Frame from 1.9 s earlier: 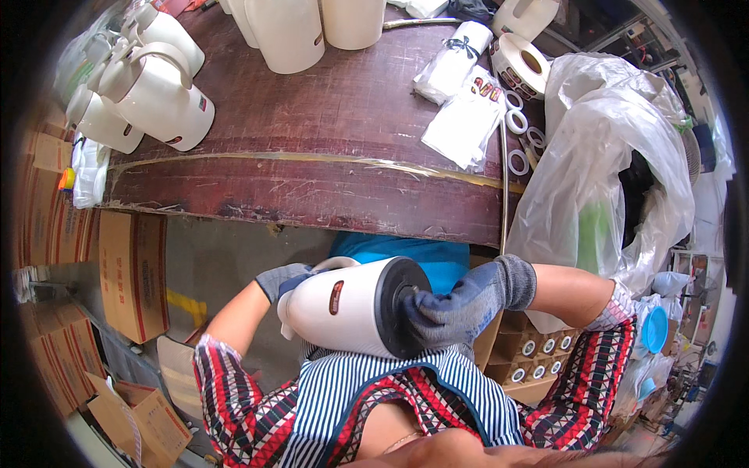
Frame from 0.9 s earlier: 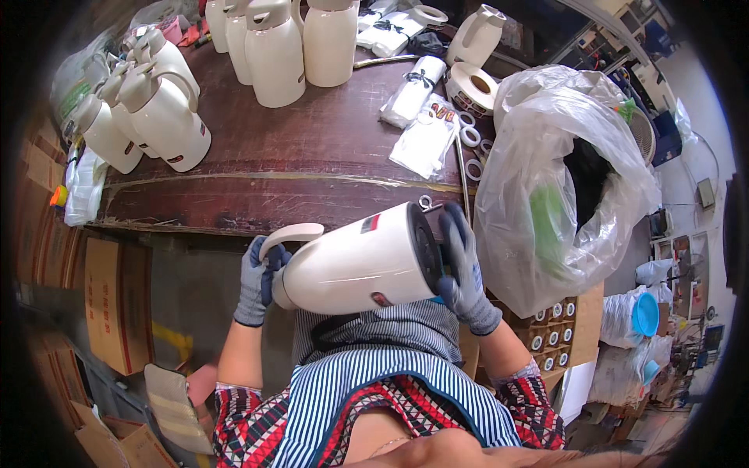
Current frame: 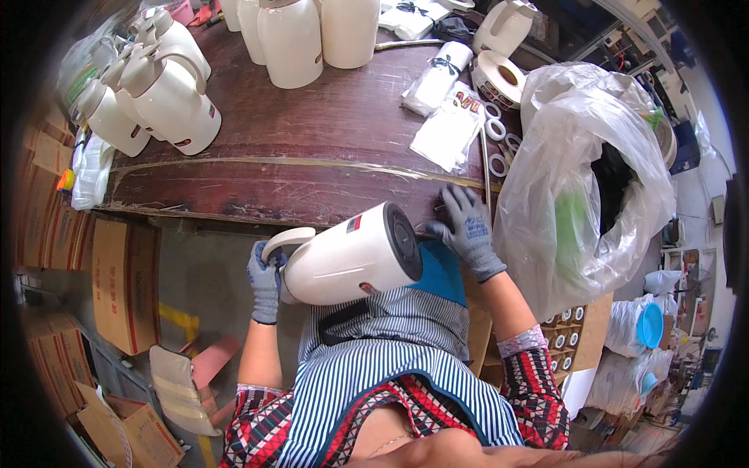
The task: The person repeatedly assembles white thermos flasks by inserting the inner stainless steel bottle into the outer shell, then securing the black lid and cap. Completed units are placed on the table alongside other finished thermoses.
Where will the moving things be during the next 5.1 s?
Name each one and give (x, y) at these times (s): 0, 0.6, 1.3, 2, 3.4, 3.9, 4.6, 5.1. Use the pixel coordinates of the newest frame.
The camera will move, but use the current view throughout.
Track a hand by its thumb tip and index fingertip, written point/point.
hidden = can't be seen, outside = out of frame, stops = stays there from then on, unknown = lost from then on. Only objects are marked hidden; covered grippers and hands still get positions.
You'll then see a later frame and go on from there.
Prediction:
white thermos with black base: (349, 257) (344, 259) (208, 143) (211, 118) stops
white thermos outer shell: (231, 13) (231, 13) (231, 13) (231, 13) (231, 13) (405, 287) (434, 312) (447, 320)
shiny silver inner bottle: hidden hidden hidden hidden (537, 320) (490, 318) (485, 319) hidden
small metal T-shaped key: (429, 219) (404, 244) (430, 212) (449, 188) stops
left hand: (277, 253)/(276, 246) (277, 244)/(274, 242) (183, 106)/(188, 95) outside (517, 347)/(532, 269) (408, 271)/(408, 231) (376, 261)/(371, 242) (420, 275)/(406, 260)
right hand: (433, 226)/(442, 192) (411, 258)/(404, 241) (436, 196)/(438, 186) (424, 262)/(432, 234) (569, 372)/(574, 333) (509, 346)/(507, 323) (475, 331)/(481, 299) (463, 324)/(466, 297)

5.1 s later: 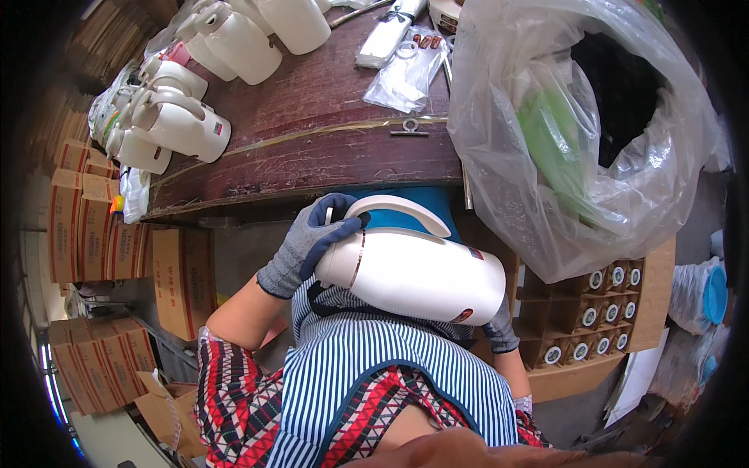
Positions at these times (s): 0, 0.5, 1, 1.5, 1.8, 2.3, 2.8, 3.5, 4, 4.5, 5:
white thermos outer shell: (415, 276) (418, 275) (415, 273) (420, 248) (406, 248) (412, 264) (406, 263) (397, 283) (414, 279) (413, 273) (421, 275)
shiny silver inner bottle: hidden hidden hidden hidden (461, 274) (472, 291) (465, 285) hidden hidden hidden hidden
left hand: (363, 221)/(360, 210) (364, 221)/(364, 208) (361, 224)/(364, 208) (329, 210)/(337, 194) (328, 198)/(351, 197) (332, 212)/(353, 202) (328, 204)/(358, 198) (334, 235)/(339, 224) (354, 238)/(355, 224) (351, 224)/(355, 216) (366, 227)/(366, 216)
right hand: (462, 287)/(470, 256) (464, 298)/(479, 265) (457, 308)/(469, 269) (481, 288)/(489, 237) (460, 299)/(462, 236) (454, 313)/(473, 248) (457, 321)/(439, 274) (428, 335)/(437, 281) (456, 320)/(467, 280) (457, 318)/(470, 263) (458, 315)/(473, 269)

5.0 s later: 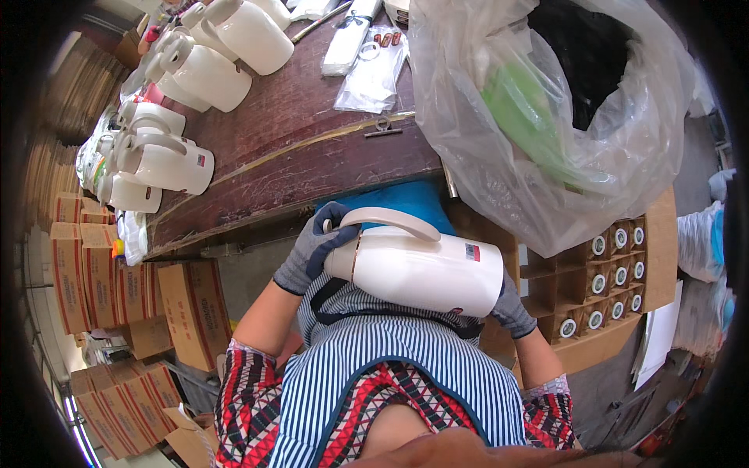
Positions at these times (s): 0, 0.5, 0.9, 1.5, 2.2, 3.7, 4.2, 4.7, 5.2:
white thermos outer shell: (419, 270) (426, 263) (427, 265) (425, 267) (418, 268) (417, 263) (393, 265) (357, 265) (368, 286)
shiny silver inner bottle: hidden hidden hidden hidden hidden hidden hidden (410, 284) (384, 311)
left hand: (355, 232)/(354, 221) (398, 247)/(390, 204) (413, 267)/(406, 208) (376, 271)/(371, 203) (385, 268)/(380, 207) (358, 251)/(356, 190) (303, 260)/(313, 211) (270, 221)/(296, 209) (341, 230)/(367, 222)
right hand: (462, 303)/(470, 256) (454, 279)/(455, 241) (450, 269)/(451, 234) (463, 272)/(472, 235) (448, 274)/(446, 237) (450, 284)/(453, 242) (438, 282)/(442, 244) (425, 324)/(438, 241) (418, 342)/(359, 297)

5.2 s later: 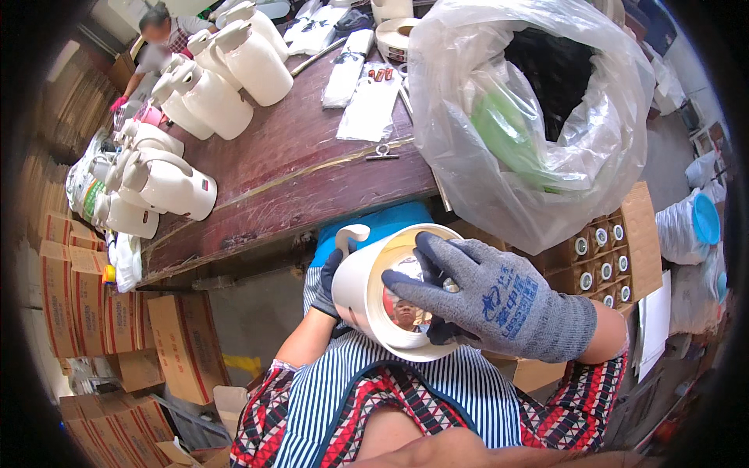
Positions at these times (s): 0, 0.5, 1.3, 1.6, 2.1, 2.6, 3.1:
white thermos outer shell: (380, 292) (371, 288) (359, 298) (359, 284) (350, 248) (250, 209) (303, 275)
shiny silver inner bottle: (410, 297) (379, 286) (362, 311) (415, 298) (400, 250) (392, 227) (446, 233)
left hand: (346, 250)/(369, 242) (335, 249)/(356, 241) (321, 249)/(348, 237) (292, 243)/(314, 233) (330, 232)/(324, 169) (113, 140)/(134, 98) (207, 203)/(233, 196)
right hand: (439, 327)/(391, 281) (393, 322)/(387, 239) (385, 325)/(347, 276) (402, 303)/(386, 250) (370, 271)/(369, 227) (402, 273)/(400, 252) (442, 261)/(458, 235)

